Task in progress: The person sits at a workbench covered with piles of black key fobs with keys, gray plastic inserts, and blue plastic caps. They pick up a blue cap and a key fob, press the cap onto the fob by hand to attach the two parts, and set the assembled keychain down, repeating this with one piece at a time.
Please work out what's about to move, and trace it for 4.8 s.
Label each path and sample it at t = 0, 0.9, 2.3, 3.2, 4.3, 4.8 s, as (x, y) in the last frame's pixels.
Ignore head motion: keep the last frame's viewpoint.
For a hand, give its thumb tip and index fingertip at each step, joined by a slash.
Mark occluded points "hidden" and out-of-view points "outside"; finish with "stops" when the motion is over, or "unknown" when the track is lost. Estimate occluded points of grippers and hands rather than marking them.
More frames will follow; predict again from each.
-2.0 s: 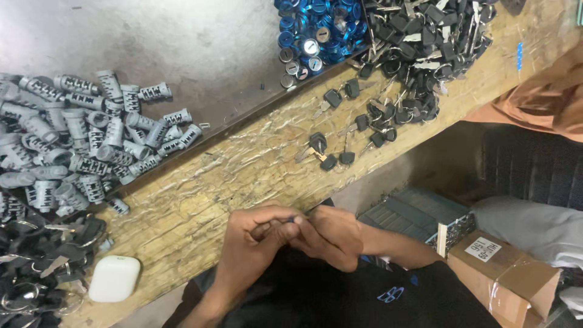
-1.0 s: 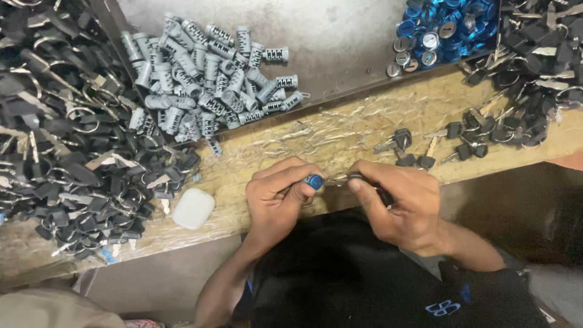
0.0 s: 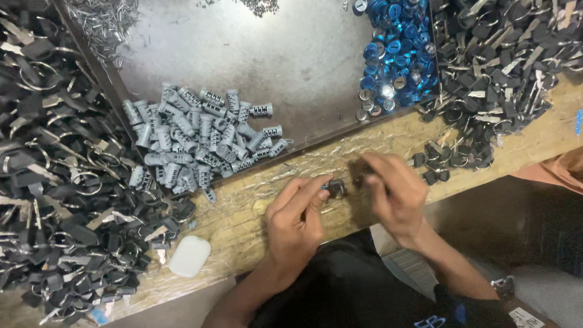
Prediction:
gray lock cylinder with blue cap: (323, 189) (298, 190) stops
pair of black-headed keys on a ring: (338, 188) (314, 176) stops
left hand: (320, 194)/(323, 180) (308, 212)/(309, 201) (280, 199)/(278, 202) (283, 195)/(282, 196) (306, 207)/(305, 208) (304, 199)/(301, 202)
right hand: (367, 172)/(367, 154) (314, 201)/(306, 191) (297, 24)/(286, 20) (305, 8)/(308, 21) (328, 165)/(323, 157) (318, 14)/outside

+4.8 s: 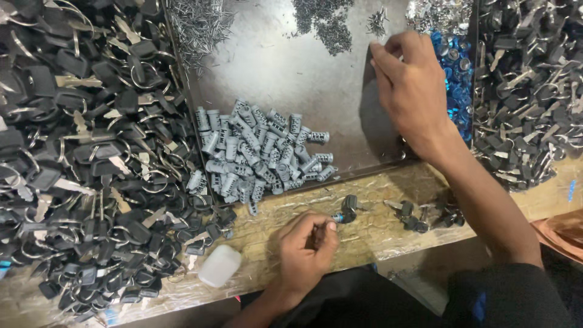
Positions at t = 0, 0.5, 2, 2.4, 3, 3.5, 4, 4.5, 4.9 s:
gray slotted lock cylinder: (318, 137) (318, 137) (318, 137) (318, 137) (318, 137) (318, 137) (318, 137) (335, 201) (347, 244)
left hand: (332, 226)/(329, 228) (337, 228)/(334, 230) (328, 223)/(335, 216) (319, 224)/(325, 220) (330, 241)/(338, 237) (339, 248)/(345, 247) (328, 242)/(330, 241) (320, 234)/(324, 238) (332, 245)/(340, 252)
right hand: (378, 64)/(375, 50) (380, 65)/(383, 61) (343, 230)/(334, 215) (349, 228)/(351, 222) (344, 249)/(351, 250) (351, 252)/(361, 240) (354, 229)/(350, 216) (367, 150)/(353, 132) (353, 247)/(353, 233)

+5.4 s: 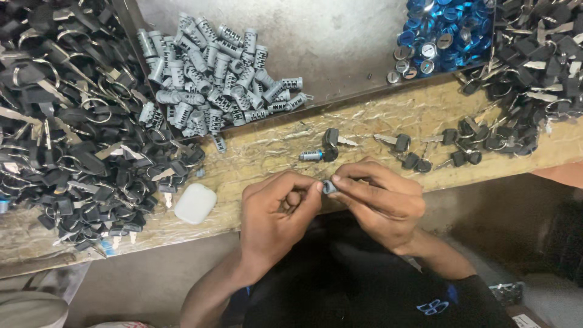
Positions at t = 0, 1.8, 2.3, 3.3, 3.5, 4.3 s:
gray slotted lock cylinder: (329, 187) (284, 170) (292, 172) (286, 167) (289, 168) (337, 213)
blue metal cap: hidden hidden hidden (341, 24) (330, 33) (342, 209)
left hand: (320, 187)/(316, 189) (282, 170)/(281, 159) (286, 171)/(289, 170) (286, 169)/(283, 160) (290, 171)/(287, 161) (339, 214)/(336, 213)
right hand: (334, 192)/(336, 176) outside outside (345, 37)/(347, 24) (366, 32)/(357, 19) (343, 211)/(348, 199)

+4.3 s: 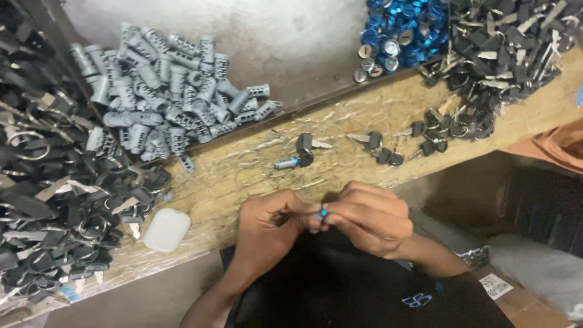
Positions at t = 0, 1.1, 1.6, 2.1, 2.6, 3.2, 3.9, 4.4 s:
gray lock cylinder with blue cap: (287, 164) (282, 163) (307, 126) (308, 171) (301, 154) (291, 86) hidden hidden
pair of black-headed keys on a ring: (305, 149) (311, 152) (313, 154) (317, 184) (306, 171) (318, 81) hidden hidden
gray slotted lock cylinder: (319, 217) (272, 191) (283, 200) (280, 198) (290, 158) (302, 104) hidden hidden
blue metal cap: (323, 213) (273, 186) (286, 197) (284, 196) (298, 152) (315, 102) hidden hidden
left hand: (320, 217)/(318, 217) (269, 188)/(275, 176) (288, 195)/(290, 186) (289, 199)/(290, 189) (299, 181)/(302, 171) (282, 171)/(288, 174) (282, 171)/(288, 174) (279, 164)/(284, 172)
right hand: (324, 214)/(328, 202) (332, 165)/(331, 147) (317, 170)/(311, 151) (311, 200)/(319, 192) (322, 181)/(323, 164) outside outside unknown

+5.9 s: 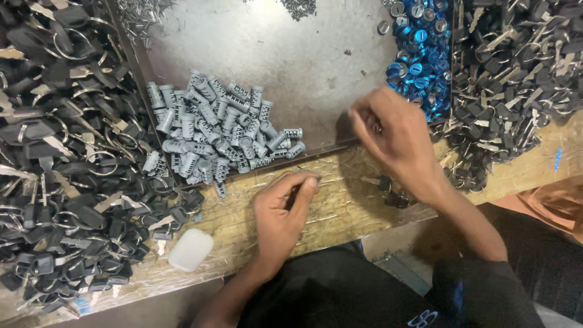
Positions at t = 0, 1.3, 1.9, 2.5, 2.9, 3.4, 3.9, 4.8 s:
left hand: (315, 184)/(317, 180) (314, 212)/(316, 212) (320, 213)/(320, 215) (321, 201)/(320, 204) (318, 204)/(317, 208) (310, 203)/(311, 206) (309, 209)/(309, 210) (307, 197)/(306, 197)
right hand: (352, 121)/(356, 117) (336, 208)/(332, 209) (340, 207)/(330, 211) (340, 203)/(332, 200) (334, 205)/(329, 203) (362, 105)/(361, 99) (373, 43)/(368, 32) (372, 31)/(352, 22)

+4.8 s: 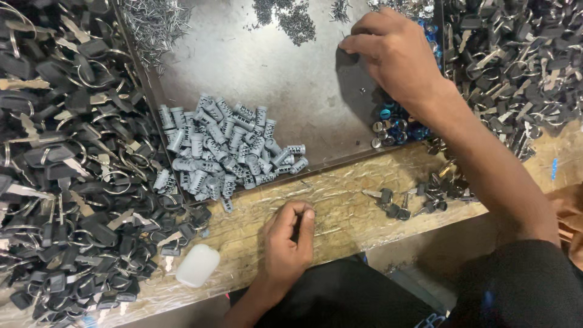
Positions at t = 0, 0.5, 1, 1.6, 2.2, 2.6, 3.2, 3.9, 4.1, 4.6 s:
gray slotted lock cylinder: (296, 149) (296, 149) (296, 149) (296, 149) (335, 122) (338, 220) (329, 233) (309, 225) (317, 225) (321, 226)
gray slotted lock cylinder: (299, 166) (299, 166) (299, 166) (299, 166) (311, 149) stops
blue metal cap: hidden hidden hidden hidden hidden hidden hidden hidden (377, 122) (347, 124)
left hand: (310, 211)/(309, 211) (309, 213)/(315, 216) (320, 228)/(326, 225) (314, 225)/(319, 223) (301, 218)/(306, 222) (319, 224)/(325, 238) (318, 231)/(314, 238) (308, 226)/(308, 220) (313, 228)/(313, 224) (319, 226)/(317, 226)
right hand: (368, 54)/(349, 46) (367, 113)/(371, 113) (329, 231)/(339, 229) (331, 233)/(325, 222) (337, 140)/(323, 116) (345, 225)/(347, 209) (337, 237)/(336, 223) (340, 198)/(347, 183) (377, 130)/(382, 124) (353, 123)/(352, 115)

